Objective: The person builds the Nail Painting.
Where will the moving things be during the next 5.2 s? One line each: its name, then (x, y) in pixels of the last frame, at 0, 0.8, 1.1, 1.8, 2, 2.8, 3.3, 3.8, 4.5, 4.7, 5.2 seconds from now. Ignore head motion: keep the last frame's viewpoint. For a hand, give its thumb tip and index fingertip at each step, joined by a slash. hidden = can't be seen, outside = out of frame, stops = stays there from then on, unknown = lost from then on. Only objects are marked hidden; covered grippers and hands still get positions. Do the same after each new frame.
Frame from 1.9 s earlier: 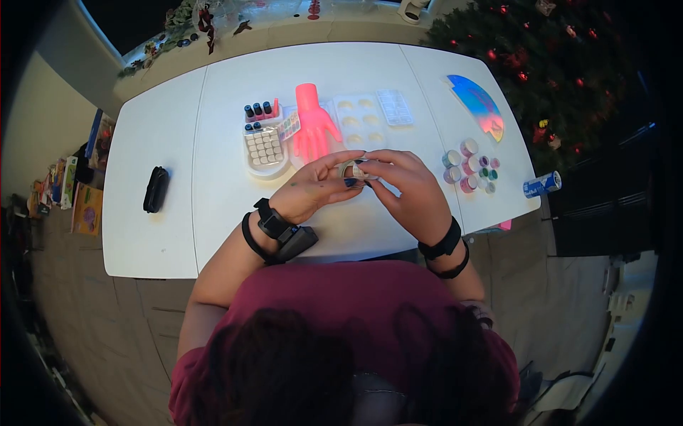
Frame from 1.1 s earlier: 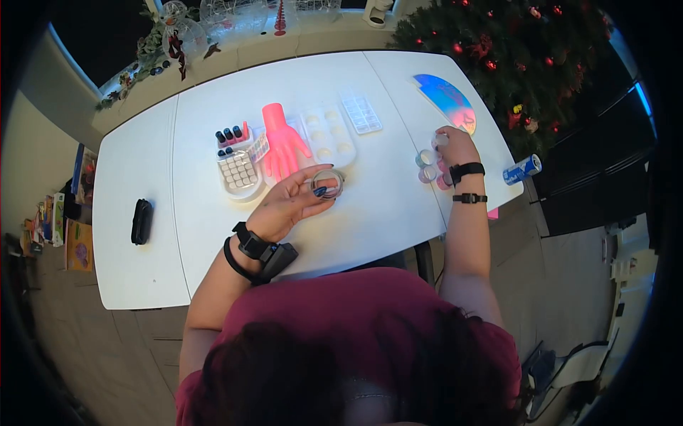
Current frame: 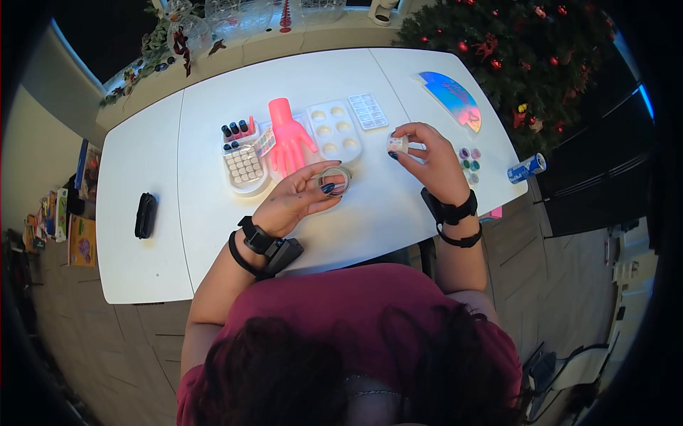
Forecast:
gray-green nested coil of nail foil: (335, 180) (334, 182) (334, 183) (341, 196) (342, 196) (356, 200) stops
white and pink patterned foil roll: (398, 145) (380, 183) (388, 189) hidden hidden (388, 178) (351, 183) (340, 187) (344, 197) (344, 195) (334, 180)
right hand: (396, 149)/(400, 133) (375, 188)/(375, 173) (383, 193)/(384, 174) (361, 199)/(356, 194) (362, 201)/(362, 198) (392, 187)/(386, 168) (360, 194)/(358, 167) (351, 183)/(343, 168) (397, 139)/(415, 135) (393, 150)/(417, 145) (331, 211)/(331, 206)

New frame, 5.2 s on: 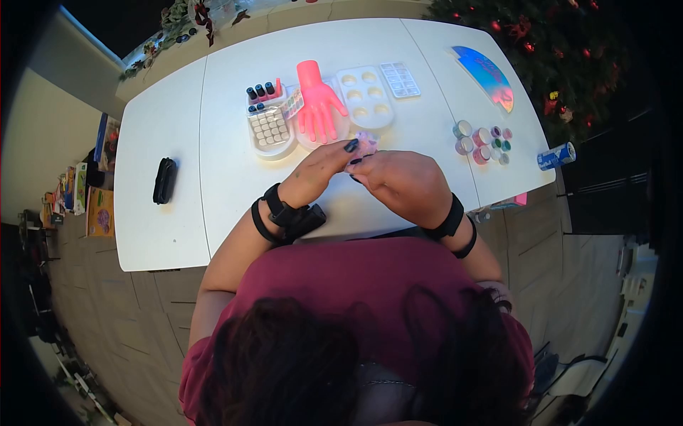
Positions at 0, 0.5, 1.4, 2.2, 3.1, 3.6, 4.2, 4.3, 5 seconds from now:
white and pink patterned foil roll: (365, 144) (371, 144) (383, 164) (390, 166) (390, 166) (390, 166) (390, 166) (390, 166) hidden
pale green foil roll: (462, 129) (462, 129) (462, 129) (462, 129) (432, 149) (435, 151) (435, 151) (435, 151) (395, 160)
left hand: (348, 145)/(363, 152) (362, 158)/(381, 144) (362, 158)/(369, 152) (347, 139)/(363, 136) (350, 144)/(367, 140) (314, 137)/(326, 115) (125, 243)/(47, 229) (129, 240)/(50, 215) (349, 189)/(365, 173)
right hand: (361, 176)/(361, 170) (378, 160)/(370, 140) (393, 169)/(386, 158) (408, 164)/(411, 121) (426, 157)/(425, 129) (516, 142)/(527, 123) (599, 249)/(627, 196) (585, 240)/(622, 191) (401, 165)/(395, 153)

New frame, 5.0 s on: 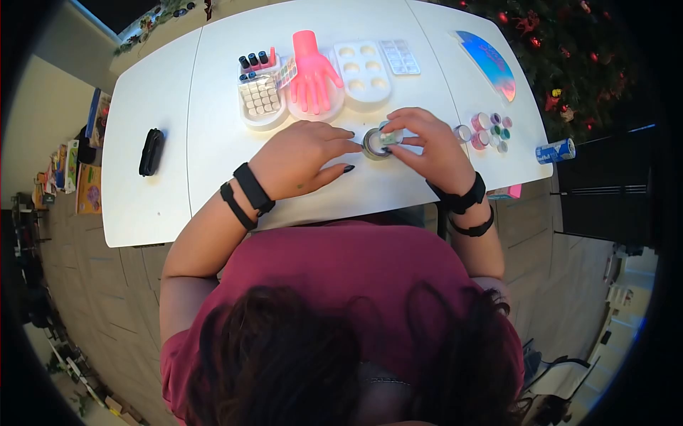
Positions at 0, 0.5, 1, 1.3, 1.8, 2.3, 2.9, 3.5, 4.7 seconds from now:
pale green foil roll: (391, 134) (385, 141) (383, 144) (384, 148) (385, 140) (385, 133) hidden hidden hidden
pink and yellow foil roll: (480, 121) (480, 121) (480, 121) (480, 121) (480, 121) (482, 122) (403, 111) (379, 125) (369, 115)
left hand: (340, 162)/(357, 146) (351, 160)/(366, 141) (351, 164)/(364, 147) (354, 163)/(366, 148) (352, 166)/(368, 147) (356, 170)/(373, 128) (379, 136)/(399, 111) (373, 144)/(386, 136) (369, 119)/(388, 116)
right hand: (396, 140)/(391, 127) (390, 147)/(383, 135) (390, 153)/(381, 141) (389, 156)/(382, 145) (381, 185)/(376, 138) (484, 122)/(490, 107) (406, 125)/(402, 93) (389, 113)/(392, 92) (376, 133)/(369, 114)

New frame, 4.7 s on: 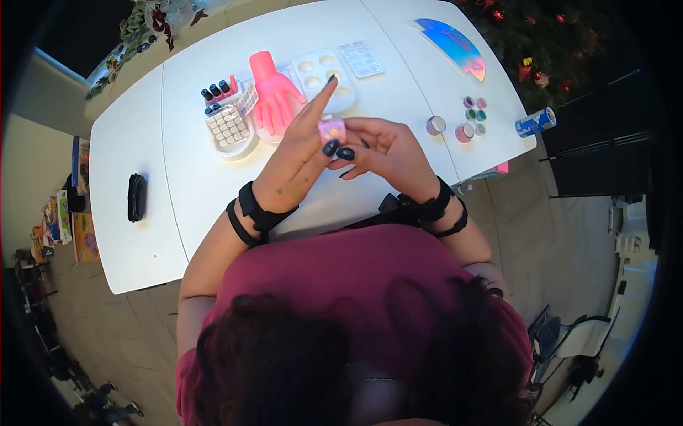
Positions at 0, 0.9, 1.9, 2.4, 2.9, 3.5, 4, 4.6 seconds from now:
pink and yellow foil roll: (332, 131) (353, 143) (353, 141) (353, 141) hidden hidden hidden hidden
lavender foil roll: (435, 126) (435, 126) (435, 126) (431, 127) (344, 148) (353, 162) (326, 133) (359, 129)
left hand: (331, 138)/(351, 129) (328, 162)/(340, 148) (328, 159)/(342, 141) (323, 144)/(337, 132) (344, 162)/(354, 164) (352, 171)/(349, 186) (322, 139)/(347, 126) (319, 133)/(333, 125)
right hand: (342, 149)/(333, 129) (362, 140)/(359, 132) (358, 178)/(347, 133) (436, 134)/(433, 111) (354, 161)/(350, 136) (383, 116)/(377, 110) (347, 170)/(341, 167) (366, 134)/(357, 115)

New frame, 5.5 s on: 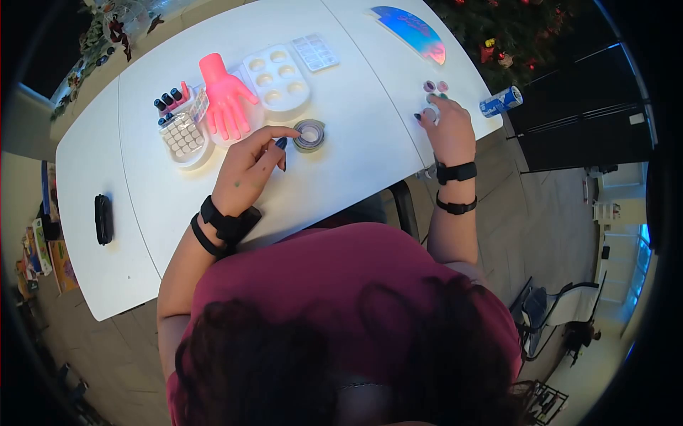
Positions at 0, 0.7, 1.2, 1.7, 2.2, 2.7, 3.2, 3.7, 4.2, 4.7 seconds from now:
pink patterned foil roll: (429, 114) (290, 137) (276, 132) (287, 140) (299, 154) (280, 141) (286, 132) (284, 133) (309, 127) (306, 130)
left hand: (280, 147)/(297, 134) (273, 132)/(296, 131) (263, 126)/(291, 141) (275, 142)/(294, 162) (287, 157)/(299, 178) (276, 139)/(304, 155) (280, 142)/(304, 145) (275, 136)/(294, 151) (276, 145)/(299, 132) (286, 163)/(305, 146)
right hand: (424, 111)/(428, 91) (292, 143)/(290, 120) (291, 143)/(280, 110) (307, 122)/(288, 138) (314, 127)/(304, 120) (293, 163)/(289, 149) (306, 135)/(314, 123) (299, 157)/(289, 117) (323, 128)/(314, 112) (319, 133)/(306, 122)

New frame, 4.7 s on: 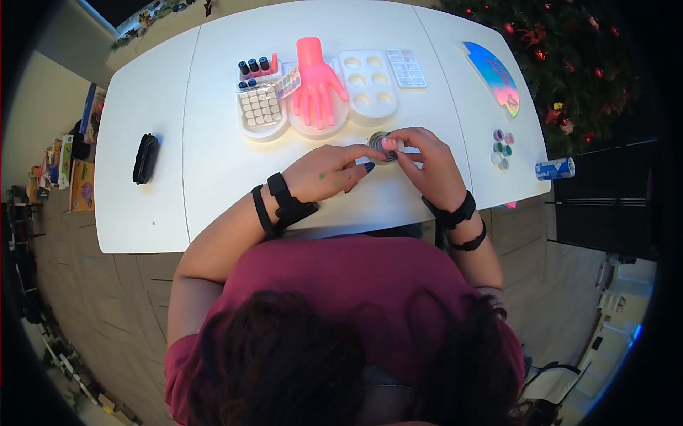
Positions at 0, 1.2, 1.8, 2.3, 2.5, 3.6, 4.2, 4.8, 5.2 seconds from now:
pink patterned foil roll: (390, 144) (399, 138) (373, 145) (377, 150) (372, 146) (387, 145) (382, 147) (385, 147) (387, 148)
left hand: (361, 168)/(382, 157) (360, 161)/(374, 143) (369, 146)/(377, 170) (372, 152)/(379, 177) (355, 133)/(366, 179) (357, 160)/(373, 146) (359, 158)/(369, 151) (351, 145)/(359, 137) (353, 147)/(359, 140)
right hand: (399, 150)/(390, 135) (402, 146)/(400, 129) (386, 144)/(374, 123) (401, 127)/(409, 113) (392, 146)/(400, 134) (393, 145)/(390, 134) (394, 149)/(386, 142) (384, 177)/(380, 133) (398, 140)/(394, 128)

